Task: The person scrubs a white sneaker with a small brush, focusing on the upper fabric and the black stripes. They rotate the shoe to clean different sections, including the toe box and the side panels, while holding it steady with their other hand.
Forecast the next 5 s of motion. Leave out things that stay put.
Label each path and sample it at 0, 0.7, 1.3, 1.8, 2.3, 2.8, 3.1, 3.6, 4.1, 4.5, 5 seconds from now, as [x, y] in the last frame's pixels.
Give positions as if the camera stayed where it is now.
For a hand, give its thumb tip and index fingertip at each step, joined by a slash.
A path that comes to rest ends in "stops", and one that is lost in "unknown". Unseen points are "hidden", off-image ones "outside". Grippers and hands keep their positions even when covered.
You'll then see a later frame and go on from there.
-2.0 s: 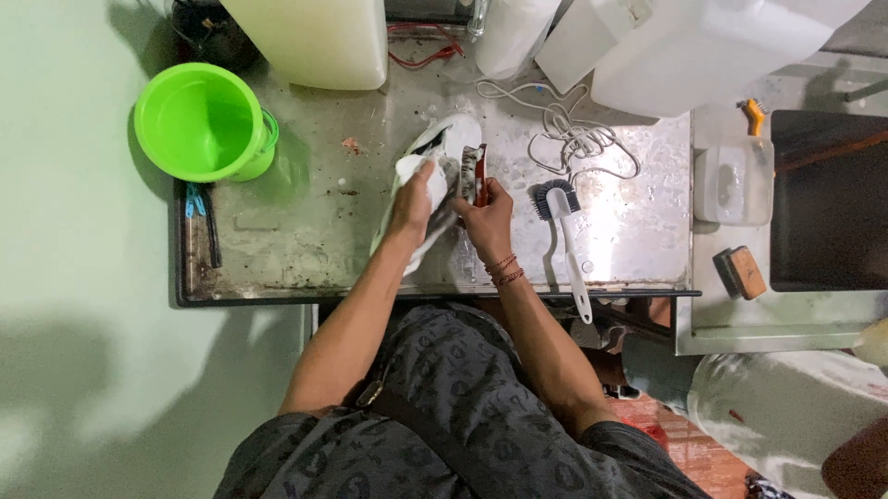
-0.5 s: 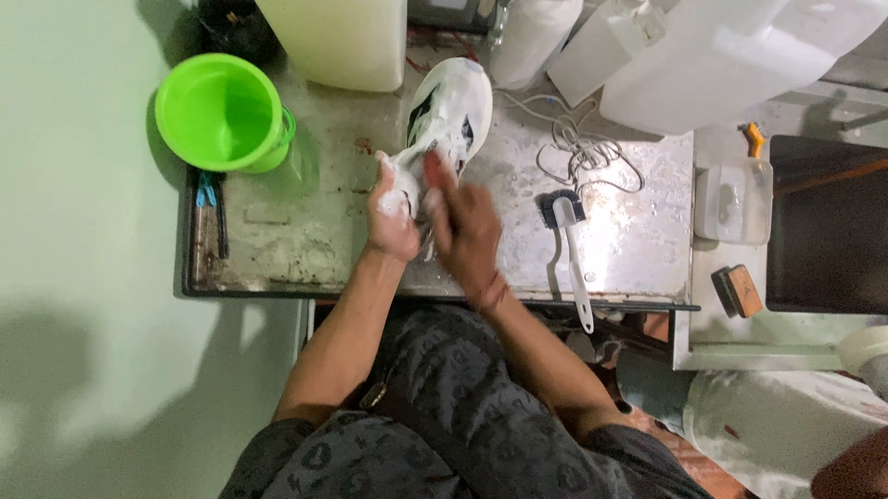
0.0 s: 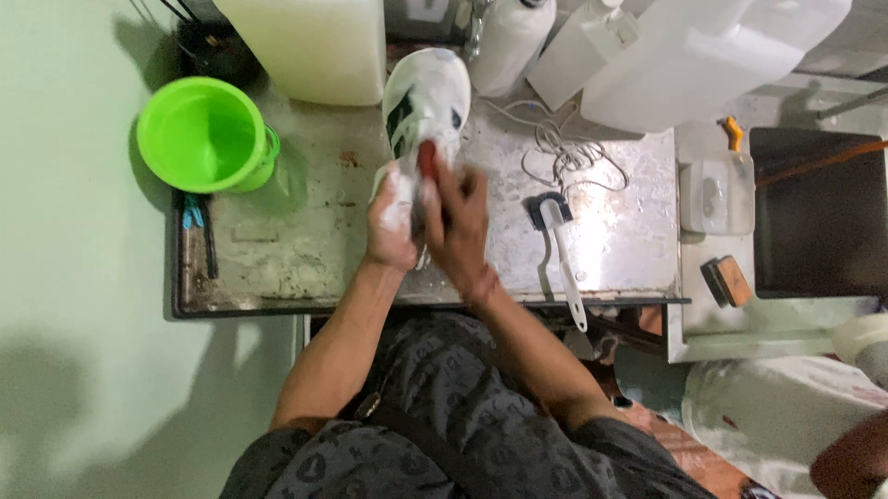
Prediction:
white sneaker with black stripes: [422, 139] [424, 139] [424, 152] [441, 124] [432, 155] [441, 134] [441, 137] [429, 143] [431, 129] [429, 127] [431, 146]
small red-brown scrub brush: [426, 164] [454, 129] [450, 147] [419, 178] [456, 140] [415, 187] [433, 170] [463, 135] [416, 209] [425, 204] [470, 134]
left hand: [398, 177]/[428, 160] [403, 168]/[436, 144] [399, 187]/[438, 167] [381, 170]/[422, 154] [387, 179]/[429, 175] [386, 177]/[428, 167] [400, 179]/[436, 161] [411, 179]/[460, 159] [385, 170]/[433, 157] [414, 194]/[438, 172] [397, 192]/[427, 156]
right hand: [429, 191]/[436, 157] [454, 158]/[465, 123] [447, 176]/[459, 145] [418, 209]/[430, 173] [453, 172]/[469, 136] [416, 219]/[429, 178] [435, 199]/[443, 162] [463, 164]/[480, 128] [418, 239]/[431, 203] [424, 226]/[438, 195] [462, 163]/[483, 129]

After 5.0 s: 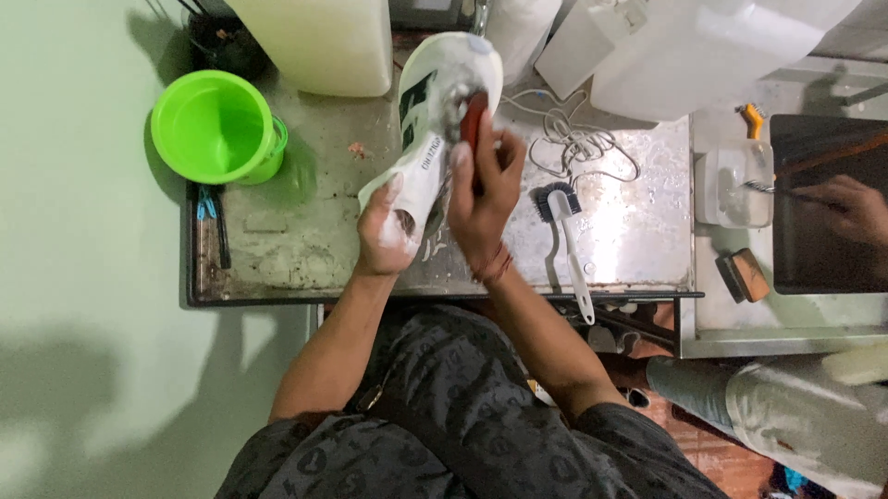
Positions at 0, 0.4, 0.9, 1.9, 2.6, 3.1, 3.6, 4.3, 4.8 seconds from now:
white sneaker with black stripes: [433, 134] [426, 119] [430, 133] [428, 121] [422, 106] [431, 74] [425, 84] [430, 87] [431, 117]
small red-brown scrub brush: [472, 122] [437, 175] [474, 137] [430, 164] [437, 138] [414, 152] [439, 105] [413, 150] [465, 119]
left hand: [400, 182]/[429, 145] [417, 177]/[450, 153] [424, 185]/[449, 160] [396, 175]/[434, 140] [387, 138]/[443, 121] [371, 107]/[425, 125] [383, 126]/[432, 97] [374, 145]/[429, 127] [389, 168]/[435, 163]
right hand: [464, 152]/[484, 117] [432, 204]/[451, 167] [469, 166]/[487, 132] [432, 196]/[440, 161] [442, 161]/[444, 130] [418, 184]/[423, 142] [443, 141]/[444, 102] [413, 184]/[423, 140] [463, 147]/[474, 112]

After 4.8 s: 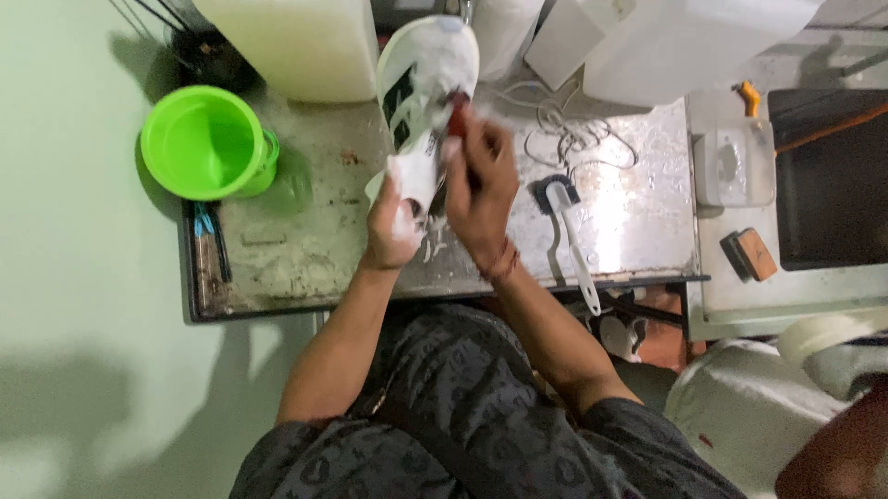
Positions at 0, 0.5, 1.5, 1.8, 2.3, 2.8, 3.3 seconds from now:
small red-brown scrub brush: [457, 119] [408, 184] [439, 149] [444, 144] [395, 181] [430, 138] [440, 131]
left hand: [382, 173]/[429, 164] [372, 160]/[417, 146] [381, 157]/[424, 138] [371, 164]/[423, 127] [373, 146]/[417, 143] [390, 163]/[413, 143] [422, 183]/[439, 150]
right hand: [456, 148]/[464, 111] [413, 213]/[418, 181] [438, 179]/[446, 147] [445, 172]/[449, 145] [396, 213]/[404, 174] [432, 172]/[437, 138] [437, 162]/[450, 123]

